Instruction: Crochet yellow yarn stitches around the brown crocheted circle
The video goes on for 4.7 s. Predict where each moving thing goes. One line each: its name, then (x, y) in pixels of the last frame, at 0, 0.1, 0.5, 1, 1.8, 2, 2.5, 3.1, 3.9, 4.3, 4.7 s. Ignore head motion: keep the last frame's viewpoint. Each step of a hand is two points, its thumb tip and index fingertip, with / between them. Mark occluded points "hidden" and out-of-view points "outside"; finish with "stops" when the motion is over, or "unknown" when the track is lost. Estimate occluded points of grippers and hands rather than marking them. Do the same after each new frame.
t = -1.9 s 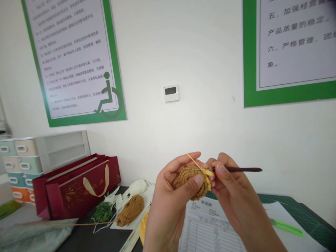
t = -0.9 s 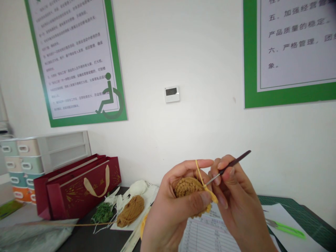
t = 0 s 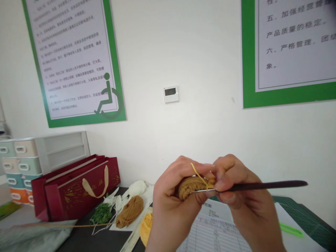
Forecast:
dark-handled crochet hook: (249, 186) (259, 189) (269, 200) (273, 185) (264, 166) (272, 166) (286, 208) (250, 217) (242, 171) (249, 185) (242, 174)
brown crocheted circle with yellow yarn edging: (193, 188) (196, 188) (198, 187) (208, 186) (209, 186) (210, 186) (209, 185) (210, 183) (202, 181) (201, 194) (201, 193)
left hand: (217, 191)/(213, 172) (221, 194)/(217, 172) (224, 198)/(213, 170) (227, 187)/(218, 162) (223, 188)/(216, 163) (226, 188)/(217, 166) (228, 189)/(220, 167) (231, 187)/(211, 156) (222, 185)/(212, 160) (209, 175)/(206, 159) (225, 195)/(214, 159)
right hand: (222, 188)/(217, 191) (228, 192)/(222, 194) (232, 198)/(228, 199) (239, 176)/(238, 176) (252, 168)/(244, 168) (257, 169)/(250, 168) (248, 198)/(252, 196) (226, 186)/(228, 197) (233, 166)/(231, 179) (220, 181)/(223, 183) (232, 176)/(226, 178)

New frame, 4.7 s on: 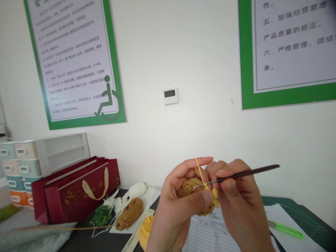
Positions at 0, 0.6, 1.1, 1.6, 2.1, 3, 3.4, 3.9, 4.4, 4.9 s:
dark-handled crochet hook: (237, 176) (240, 171) (245, 181) (240, 175) (247, 210) (241, 215) (238, 172) (236, 213) (240, 177) (247, 172)
brown crocheted circle with yellow yarn edging: (198, 195) (202, 206) (198, 186) (205, 187) (206, 192) (205, 194) (199, 200) (200, 199) (196, 196) (192, 203)
left hand: (220, 197)/(211, 161) (214, 217)/(219, 194) (220, 180)/(206, 156) (210, 175)/(202, 157) (213, 183)/(206, 161) (211, 182)/(205, 161) (199, 188)/(204, 161) (209, 185)/(204, 159) (205, 184)/(198, 155) (194, 192)/(207, 162)
right hand: (228, 178)/(222, 180) (240, 168)/(231, 181) (217, 175)/(217, 177) (215, 169)/(213, 169) (219, 185)/(221, 185) (217, 189)/(215, 192) (235, 170)/(230, 180) (211, 189)/(210, 191) (219, 172)/(219, 178) (238, 170)/(231, 175)

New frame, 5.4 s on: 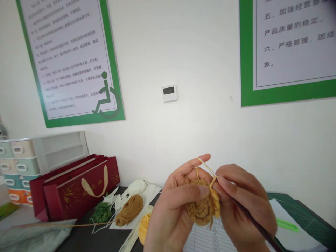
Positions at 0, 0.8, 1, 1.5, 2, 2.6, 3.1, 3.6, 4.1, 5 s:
dark-handled crochet hook: (244, 210) (242, 210) (254, 173) (235, 210) (233, 166) (264, 184) (231, 172) (237, 168) (237, 168) (243, 161)
brown crocheted circle with yellow yarn edging: (203, 204) (199, 207) (189, 206) (198, 194) (184, 205) (197, 210) (196, 195) (208, 197) (207, 200) (207, 211)
left hand: (213, 191)/(209, 157) (214, 199)/(213, 159) (193, 194)/(211, 159) (214, 187)/(200, 150) (192, 196)/(210, 161) (205, 200)/(219, 163) (214, 188)/(202, 150) (208, 173)/(195, 151) (209, 172)/(194, 151) (210, 178)/(200, 157)
right hand: (215, 185)/(215, 185) (214, 186)/(212, 189) (239, 172)/(235, 173) (212, 182)/(208, 184) (232, 159)/(228, 178) (235, 178)/(234, 175) (212, 169)/(215, 172) (215, 166)/(217, 165) (213, 167)/(215, 166) (232, 166)/(230, 167)

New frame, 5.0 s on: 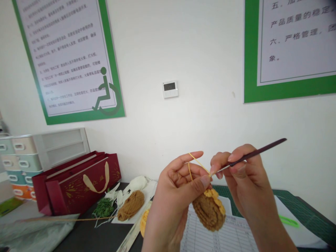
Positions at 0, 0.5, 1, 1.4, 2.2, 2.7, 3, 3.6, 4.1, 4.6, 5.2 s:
dark-handled crochet hook: (248, 157) (274, 178) (275, 186) (250, 174) (241, 178) (256, 187) (235, 161) (226, 170) (238, 213) (237, 162) (229, 163)
brown crocheted circle with yellow yarn edging: (209, 209) (209, 207) (210, 204) (208, 202) (202, 202) (198, 200) (194, 201) (200, 195) (205, 193) (199, 216) (202, 198)
left hand: (213, 175)/(202, 153) (211, 176)/(199, 154) (214, 173)/(197, 150) (213, 172)/(194, 148) (208, 168)/(187, 145) (204, 167)/(184, 144) (202, 170)/(189, 149) (202, 168)/(189, 148) (213, 176)/(199, 153) (203, 180)/(198, 155) (207, 173)/(196, 155)
right hand: (236, 163)/(234, 163) (234, 174)/(235, 174) (230, 175)/(230, 174) (220, 171)/(223, 171) (213, 170)/(218, 174) (217, 172)/(218, 173) (225, 158)/(220, 166) (206, 166)/(207, 167) (208, 181)/(208, 184) (231, 161)/(226, 167) (215, 162)/(213, 162)

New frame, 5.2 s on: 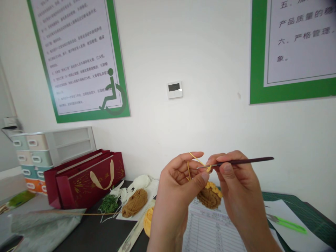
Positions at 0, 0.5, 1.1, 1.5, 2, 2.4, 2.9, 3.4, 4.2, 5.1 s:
dark-handled crochet hook: (236, 162) (252, 160) (272, 179) (272, 182) (272, 199) (264, 193) (272, 189) (222, 161) (238, 173) (233, 162)
brown crocheted circle with yellow yarn edging: (209, 195) (206, 196) (207, 195) (205, 195) (206, 195) (209, 196) (207, 191) (204, 190) (204, 192) (209, 217)
left hand: (214, 171)/(203, 154) (212, 172)/(202, 157) (210, 171)/(202, 157) (208, 170)/(200, 156) (208, 172)/(199, 155) (216, 174)/(201, 154) (214, 168)/(198, 148) (214, 170)/(203, 155) (213, 170)/(197, 149) (217, 190)/(212, 166)
right hand: (222, 161)/(219, 162) (237, 164)/(233, 164) (236, 174)/(232, 175) (231, 177)/(231, 176) (223, 184)/(225, 181) (216, 178)/(217, 176) (226, 174)/(226, 172) (216, 155)/(214, 172) (215, 168)/(217, 170) (231, 159)/(227, 172)

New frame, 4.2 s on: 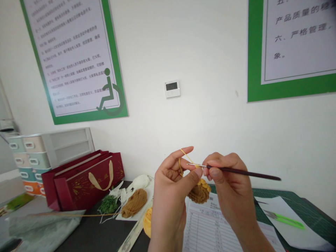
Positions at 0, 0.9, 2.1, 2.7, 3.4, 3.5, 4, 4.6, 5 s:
dark-handled crochet hook: (234, 171) (229, 160) (257, 161) (267, 204) (260, 173) (252, 162) (219, 159) (221, 162) (244, 216)
brown crocheted circle with yellow yarn edging: (200, 191) (204, 216) (202, 190) (202, 189) (199, 179) (200, 183) (199, 192) (197, 188) (210, 204)
left hand: (209, 169)/(193, 148) (213, 189)/(208, 165) (209, 174)/(201, 157) (209, 175)/(200, 156) (206, 164)/(193, 146) (206, 166)/(194, 149) (211, 173)/(199, 152) (206, 166)/(196, 151) (221, 181)/(209, 156)
right hand: (211, 166)/(213, 169) (228, 158)/(223, 170) (230, 166)/(231, 165) (211, 178)/(215, 177) (223, 166)/(223, 165) (228, 160)/(225, 162) (213, 154)/(211, 166) (211, 156)/(211, 170) (217, 178)/(214, 190)

